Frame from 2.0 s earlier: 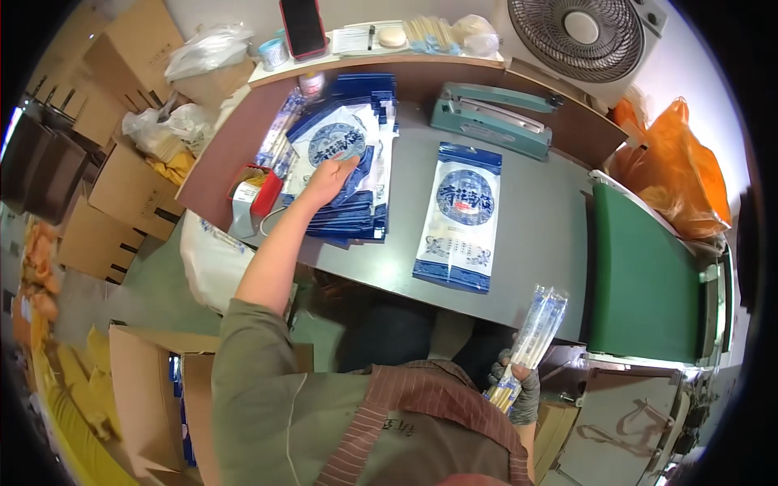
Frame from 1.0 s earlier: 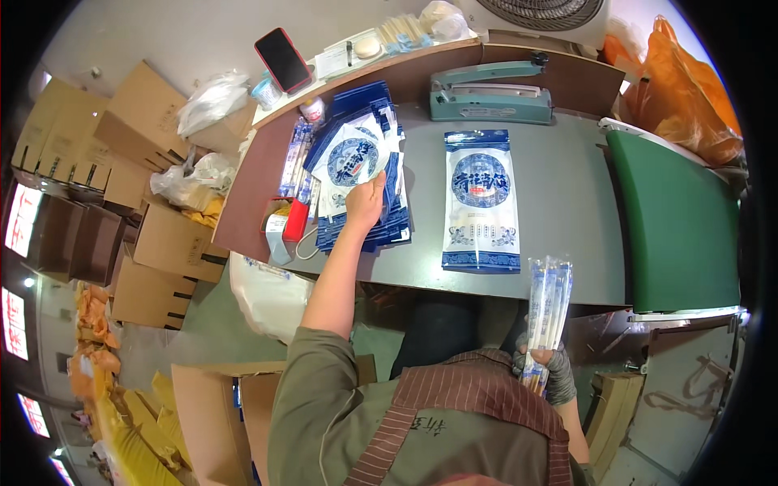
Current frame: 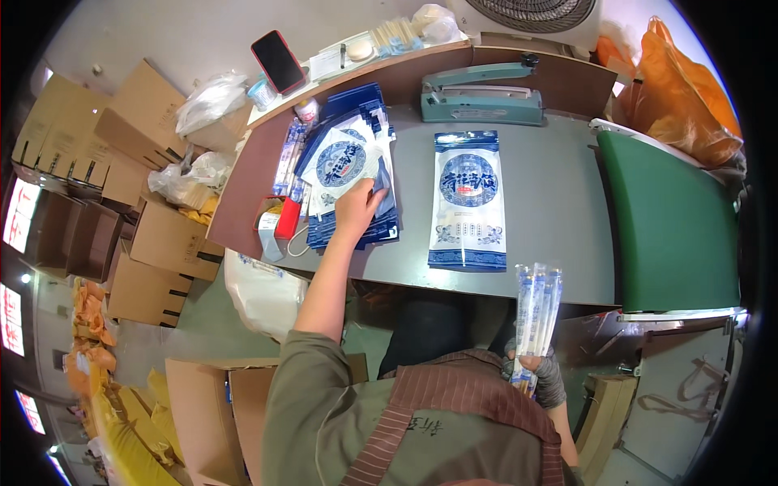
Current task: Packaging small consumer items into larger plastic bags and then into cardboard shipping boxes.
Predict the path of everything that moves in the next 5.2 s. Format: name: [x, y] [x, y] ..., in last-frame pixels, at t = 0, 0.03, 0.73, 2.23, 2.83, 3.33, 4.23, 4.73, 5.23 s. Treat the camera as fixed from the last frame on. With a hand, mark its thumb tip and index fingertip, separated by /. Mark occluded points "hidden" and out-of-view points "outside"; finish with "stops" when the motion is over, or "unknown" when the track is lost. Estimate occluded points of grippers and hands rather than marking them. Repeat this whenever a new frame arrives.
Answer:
bundle of wrapped chopsticks: [534, 328] [533, 329] [555, 292] hidden hidden hidden hidden hidden hidden
blue and white printed plastic bag: [339, 169] [339, 169] [558, 224] [552, 206] [601, 243] [539, 116] [375, 194] hidden hidden
cardboard box filled with blue and white bags: [233, 419] [233, 419] [233, 419] [233, 419] [233, 419] [233, 419] [227, 443] stops
left hand: [385, 190]/[370, 193] [382, 189]/[371, 191] [538, 269]/[551, 255] [537, 267]/[545, 251] [579, 180]/[569, 139] [522, 98]/[515, 95] outside outside outside
right hand: [524, 358]/[516, 333] [523, 358]/[516, 333] [547, 331]/[568, 306] [564, 269]/[581, 237] [607, 125]/[587, 114] [603, 119]/[583, 91] [274, 352]/[269, 324] [260, 366]/[265, 354] [222, 386]/[228, 383]

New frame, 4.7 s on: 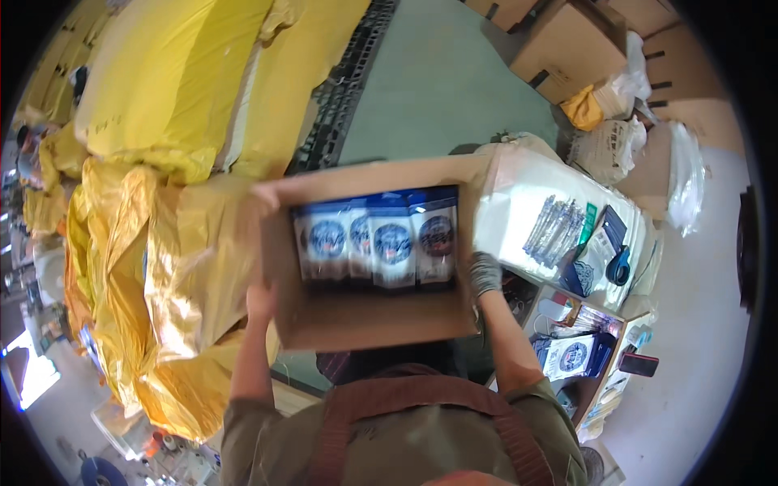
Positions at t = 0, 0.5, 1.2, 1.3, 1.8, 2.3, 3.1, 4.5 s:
cardboard box filled with blue and white bags: [374, 253] [364, 229] [360, 250] [358, 263] [321, 251] [341, 218] [392, 78] outside
empty brown cardboard box: [504, 11] [504, 11] [504, 11] [504, 11] [504, 11] [504, 11] [504, 11] outside
left hand: [267, 284]/[260, 287] [264, 310]/[259, 311] [286, 325]/[280, 338] [288, 344]/[284, 356] [305, 349]/[302, 355] [331, 324]/[330, 335] [404, 146]/[408, 162] outside/[411, 0]
right hand: [459, 259]/[469, 261] [436, 196]/[438, 201] [441, 232]/[454, 227] [439, 241]/[452, 235] [353, 161]/[364, 157] [386, 130]/[396, 123] [483, 126]/[498, 114] outside

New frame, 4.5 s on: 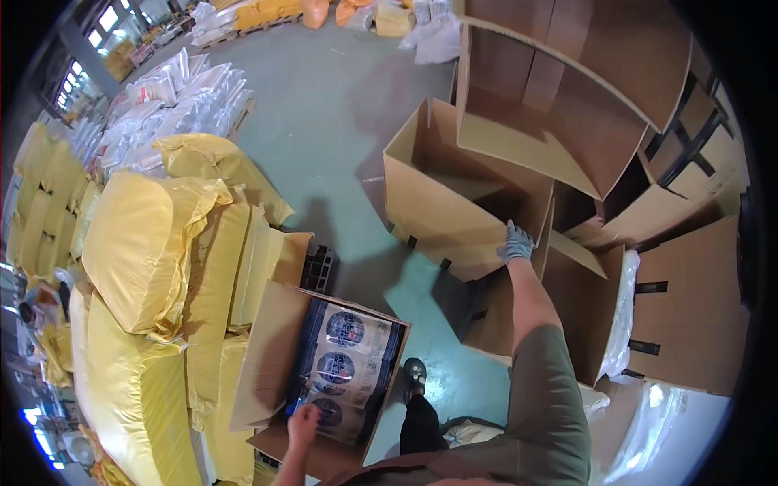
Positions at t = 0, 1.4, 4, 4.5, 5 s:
cardboard box filled with blue and white bags: [328, 377] [288, 365] [351, 324] [366, 174] [344, 111]
empty brown cardboard box: [468, 194] outside hidden hidden hidden
left hand: [314, 408]/[314, 407] [321, 377]/[323, 369] [282, 387]/[281, 375] [324, 238]/[326, 240] [292, 136]/[296, 135]
right hand: [502, 246]/[508, 227] outside [383, 414]/[391, 402] [435, 208]/[435, 211] [385, 142]/[383, 148]

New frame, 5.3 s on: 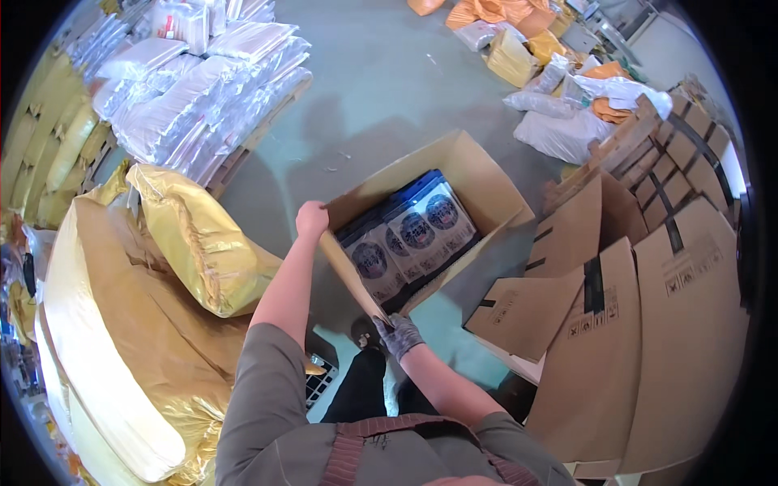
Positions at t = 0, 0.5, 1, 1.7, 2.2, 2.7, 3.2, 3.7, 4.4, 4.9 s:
cardboard box filled with blue and white bags: [419, 231] [402, 225] hidden hidden hidden hidden hidden hidden hidden hidden
left hand: [325, 213]/[324, 214] [359, 284]/[352, 283] [362, 482]/[364, 480] outside outside outside outside outside outside outside
right hand: [388, 315]/[385, 316] [436, 259]/[432, 274] [328, 369]/[332, 359] outside outside outside outside outside outside outside

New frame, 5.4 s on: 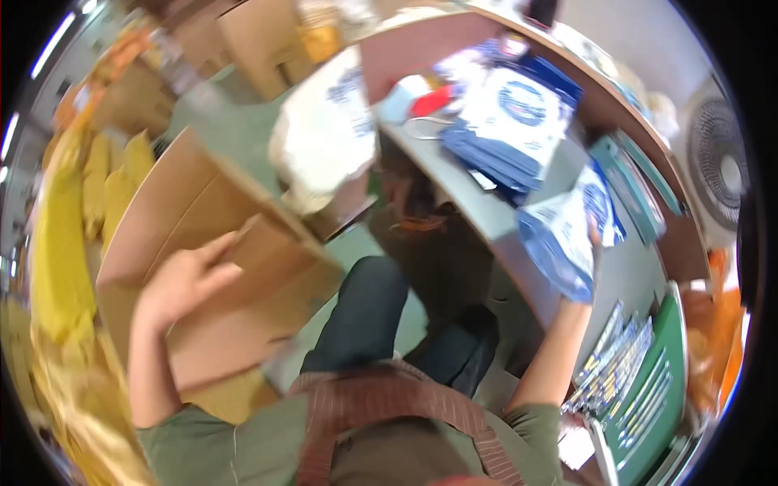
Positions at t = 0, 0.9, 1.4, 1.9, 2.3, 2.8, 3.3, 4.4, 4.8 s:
blue and white printed plastic bag: [569, 233] [253, 267] hidden hidden hidden hidden hidden hidden hidden
blue and white printed plastic bag: [596, 213] [271, 278] hidden hidden hidden hidden hidden hidden hidden
empty brown cardboard box: [213, 273] [215, 259] [212, 192] stops
large pile of wrapped chopsticks: [611, 362] [611, 362] [611, 362] [608, 361] [568, 261] [553, 221] [553, 216] [558, 212] [543, 192]
small bunch of wrapped chopsticks: hidden hidden hidden hidden [607, 350] [607, 350] [607, 350] [599, 307] [611, 298]
left hand: [227, 267]/[216, 223] [254, 266]/[266, 269] [144, 153]/[154, 141] [623, 354]/[627, 307] [583, 259]/[594, 223] [558, 222]/[572, 194] [546, 232]/[564, 207] [566, 249]/[578, 218] [584, 268]/[600, 247]
right hand: [594, 230]/[574, 218] [279, 321]/[270, 304] [433, 339]/[442, 326] [567, 371]/[595, 370] [546, 286]/[565, 274] [476, 340]/[483, 341] [449, 349]/[458, 341] [604, 299]/[604, 291] [621, 291]/[618, 286]

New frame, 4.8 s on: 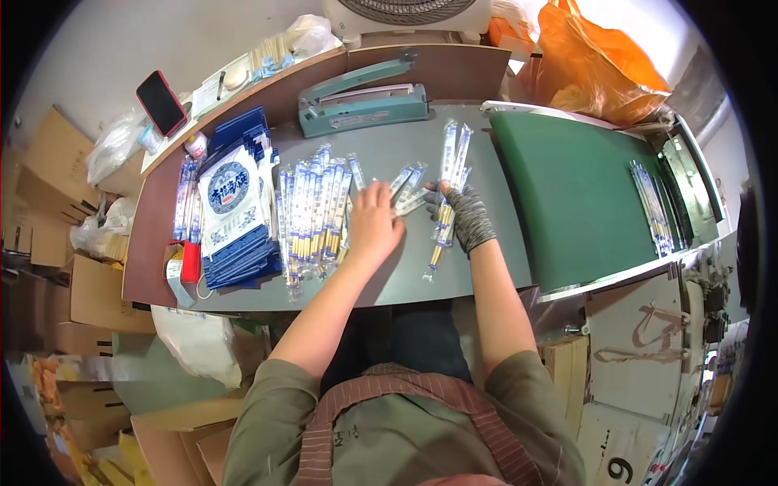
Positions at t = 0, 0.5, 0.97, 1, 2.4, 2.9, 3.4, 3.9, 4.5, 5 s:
small bunch of wrapped chopsticks: [447, 194] [452, 209] [456, 214] [456, 213] [395, 197] [391, 179] [404, 198] [407, 218] [410, 231] [390, 230]
single wrapped pair of chopsticks: hidden hidden [365, 225] [365, 223] [359, 233] [352, 230] [351, 238] [371, 243] hidden hidden
left hand: [395, 215]/[385, 186] [371, 200]/[353, 181] [375, 201]/[353, 181] [375, 201]/[354, 181] [362, 205]/[349, 182] [356, 207]/[342, 182] [365, 219]/[343, 185] [367, 209]/[351, 180] [314, 195]/[307, 197] [375, 196]/[363, 198]
right hand: [443, 184]/[440, 180] [447, 184]/[445, 189] [438, 198]/[461, 191] [438, 198]/[460, 193] [375, 189]/[411, 158] [381, 193]/[405, 158] [358, 187]/[397, 159] [393, 204]/[407, 176] [398, 195]/[393, 198] [378, 196]/[378, 195]

